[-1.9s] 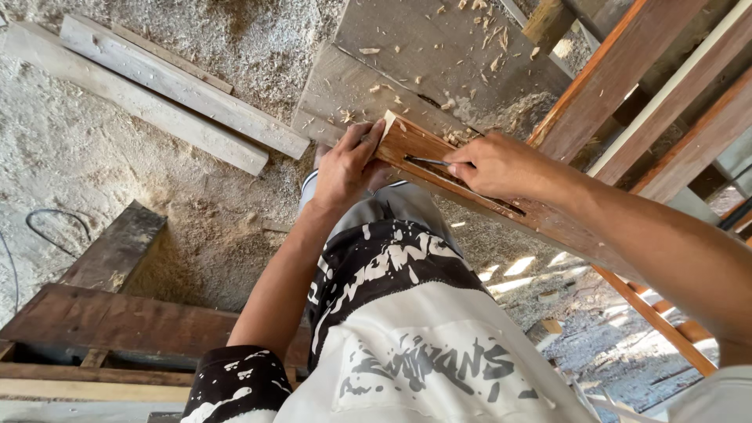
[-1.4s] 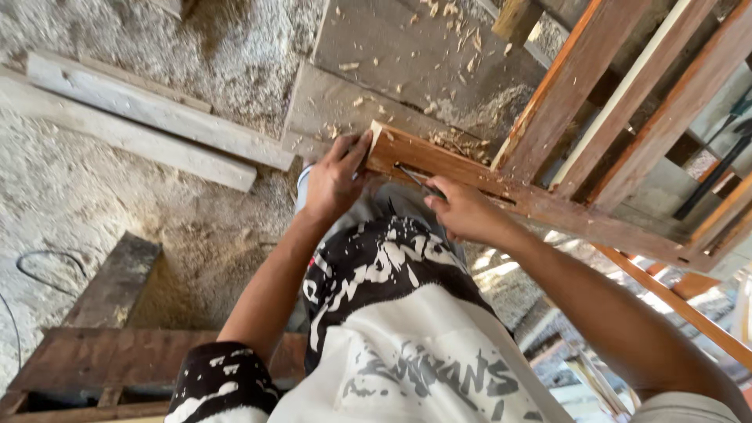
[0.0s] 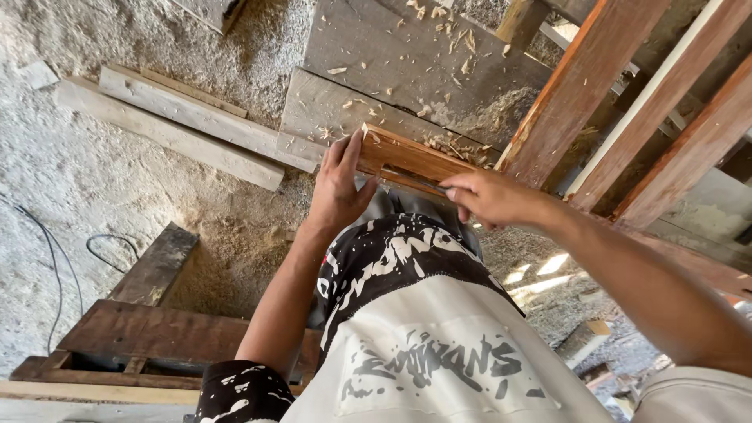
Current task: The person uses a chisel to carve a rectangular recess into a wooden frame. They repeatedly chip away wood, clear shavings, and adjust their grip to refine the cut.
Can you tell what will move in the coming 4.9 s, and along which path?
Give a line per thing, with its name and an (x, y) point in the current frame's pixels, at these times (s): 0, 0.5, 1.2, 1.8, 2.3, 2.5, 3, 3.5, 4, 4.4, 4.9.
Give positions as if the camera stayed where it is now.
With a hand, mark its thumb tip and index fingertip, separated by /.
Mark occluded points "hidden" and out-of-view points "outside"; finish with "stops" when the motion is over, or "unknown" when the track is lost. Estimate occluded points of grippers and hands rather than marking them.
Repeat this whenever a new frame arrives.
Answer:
chisel with dark green handle: (439, 187) (430, 199) (438, 191) (436, 188) (501, 182) (487, 216) (447, 199) (435, 191) (432, 186) (433, 182) (436, 177)
left hand: (374, 179)/(356, 129) (381, 181)/(362, 129) (384, 183)/(368, 132) (385, 182)/(371, 132) (401, 186)/(375, 133) (373, 151)/(366, 129) (360, 177)/(366, 143) (369, 184)/(366, 140) (378, 178)/(371, 141) (375, 180)/(374, 141) (364, 187)/(360, 162)
right hand: (451, 198)/(438, 190) (435, 209)/(432, 195) (438, 202)/(438, 192) (435, 199)/(437, 184) (502, 200)/(500, 185) (479, 231)/(485, 215) (450, 225)/(449, 197) (441, 216)/(436, 188) (445, 214)/(436, 184) (431, 189)/(425, 172) (460, 189)/(445, 174)

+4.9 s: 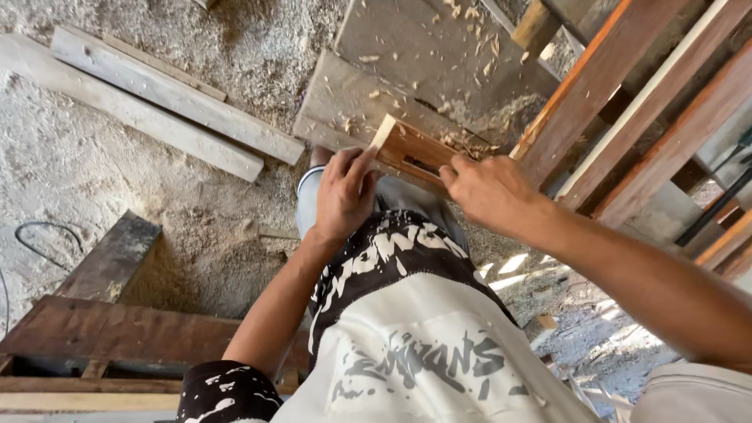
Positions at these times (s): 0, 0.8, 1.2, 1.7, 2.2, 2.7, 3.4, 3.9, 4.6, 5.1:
chisel with dark green handle: (448, 175) (438, 195) (456, 204) (466, 209) (456, 195) (468, 192) (513, 227) (454, 199) (504, 220) (495, 224)
left hand: (375, 180)/(376, 154) (434, 220)/(437, 177) (444, 233)/(460, 191) (452, 236)/(468, 198) (443, 227)/(456, 185) (450, 231)/(463, 183) (473, 258)/(506, 210) (438, 222)/(462, 181) (474, 247)/(500, 200) (464, 242)/(490, 202)
right hand: (472, 189)/(456, 172) (448, 208)/(442, 190) (462, 229)/(458, 208) (466, 225)/(464, 210) (460, 219)/(457, 198) (468, 219)/(466, 198) (504, 240)/(506, 226) (453, 219)/(455, 200) (496, 234)/(497, 211) (495, 236)/(496, 220)

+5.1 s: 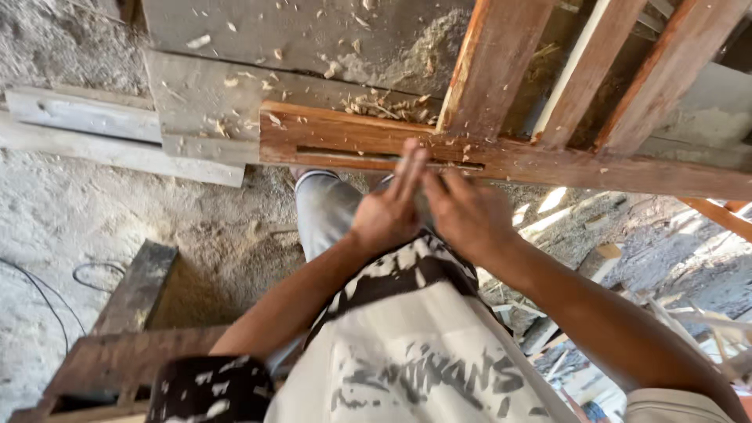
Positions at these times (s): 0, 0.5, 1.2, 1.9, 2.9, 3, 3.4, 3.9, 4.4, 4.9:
chisel with dark green handle: (430, 172) (544, 202) (419, 198) (431, 181) (442, 192) (449, 198) (452, 202) (439, 198) (453, 221) (448, 197)
left hand: (407, 201)/(415, 146) (382, 215)/(398, 199) (410, 213)/(424, 189) (416, 196)/(431, 169) (453, 214)/(448, 195) (459, 220)/(460, 200) (468, 231)/(476, 215) (450, 215)/(459, 202) (469, 243)/(496, 218) (464, 228)/(472, 206)
right hand: (428, 189)/(426, 167) (552, 230)/(549, 197) (429, 229)/(431, 195) (429, 208)/(438, 177) (435, 193)/(422, 189) (440, 185)/(431, 186) (432, 188)/(423, 187) (436, 181)/(421, 187) (446, 202)/(432, 201) (428, 180)/(422, 183)

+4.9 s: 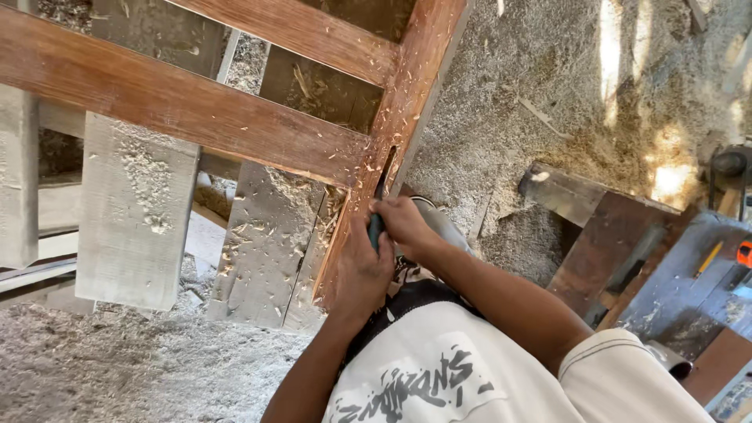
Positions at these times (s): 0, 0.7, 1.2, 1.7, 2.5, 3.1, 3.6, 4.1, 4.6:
chisel with dark green handle: (377, 211) (404, 185) (394, 202) (348, 215) (419, 133) (312, 277) (347, 232) (342, 256) (333, 254)
left hand: (387, 234)/(373, 214) (416, 204)/(398, 185) (401, 217)/(390, 194) (368, 247)/(348, 223) (427, 204)/(410, 163) (287, 389)/(260, 402) (320, 352)/(286, 361) (281, 330)/(274, 327) (276, 305)/(283, 310)
right hand: (374, 204)/(372, 214) (399, 194)/(394, 195) (392, 189)/(387, 206) (355, 190)/(352, 196) (425, 136)/(413, 148) (319, 295)/(311, 273) (363, 244)/(341, 218) (355, 260)/(345, 253) (342, 262)/(344, 250)

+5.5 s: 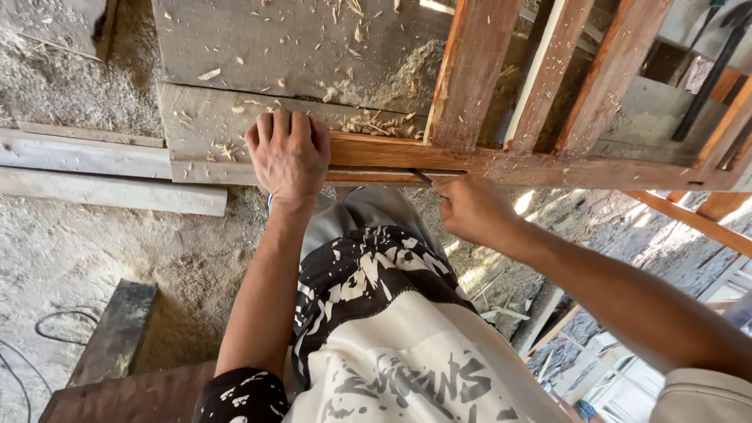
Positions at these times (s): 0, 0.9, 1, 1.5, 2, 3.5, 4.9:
chisel with dark green handle: (436, 186) (439, 188) (445, 192) (436, 189) (445, 177) (434, 203) (448, 194)
left hand: (310, 120)/(302, 129) (318, 114)/(307, 122) (317, 111)/(308, 119) (318, 120)/(309, 128) (320, 119)/(310, 127) (276, 165)/(283, 149) (254, 160)/(254, 152)
right hand: (448, 207)/(435, 189) (445, 216)/(438, 190) (453, 217)/(446, 190) (438, 217)/(436, 189) (463, 193)/(448, 183) (450, 221)/(428, 193) (456, 211)/(448, 187)

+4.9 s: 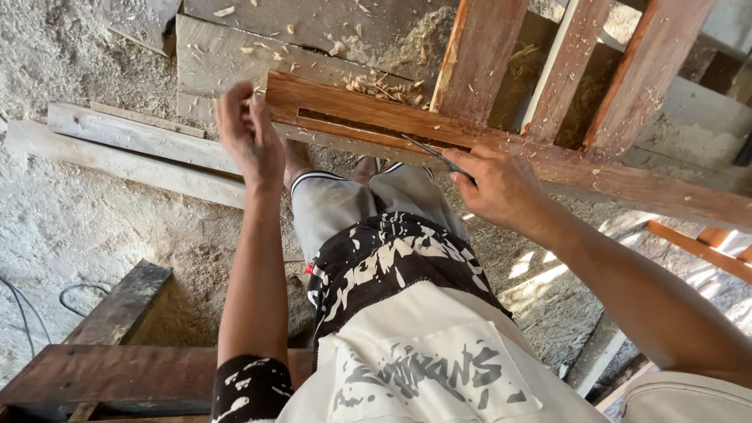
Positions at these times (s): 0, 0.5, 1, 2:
chisel with dark green handle: (447, 161) (422, 144) (433, 150) (440, 141)
left hand: (255, 94)/(258, 90) (255, 56)/(260, 71) (257, 63)/(263, 79) (257, 67)/(263, 80)
right hand: (453, 179)/(448, 156) (423, 154)/(416, 137) (444, 170)/(436, 152) (451, 158)/(440, 142)

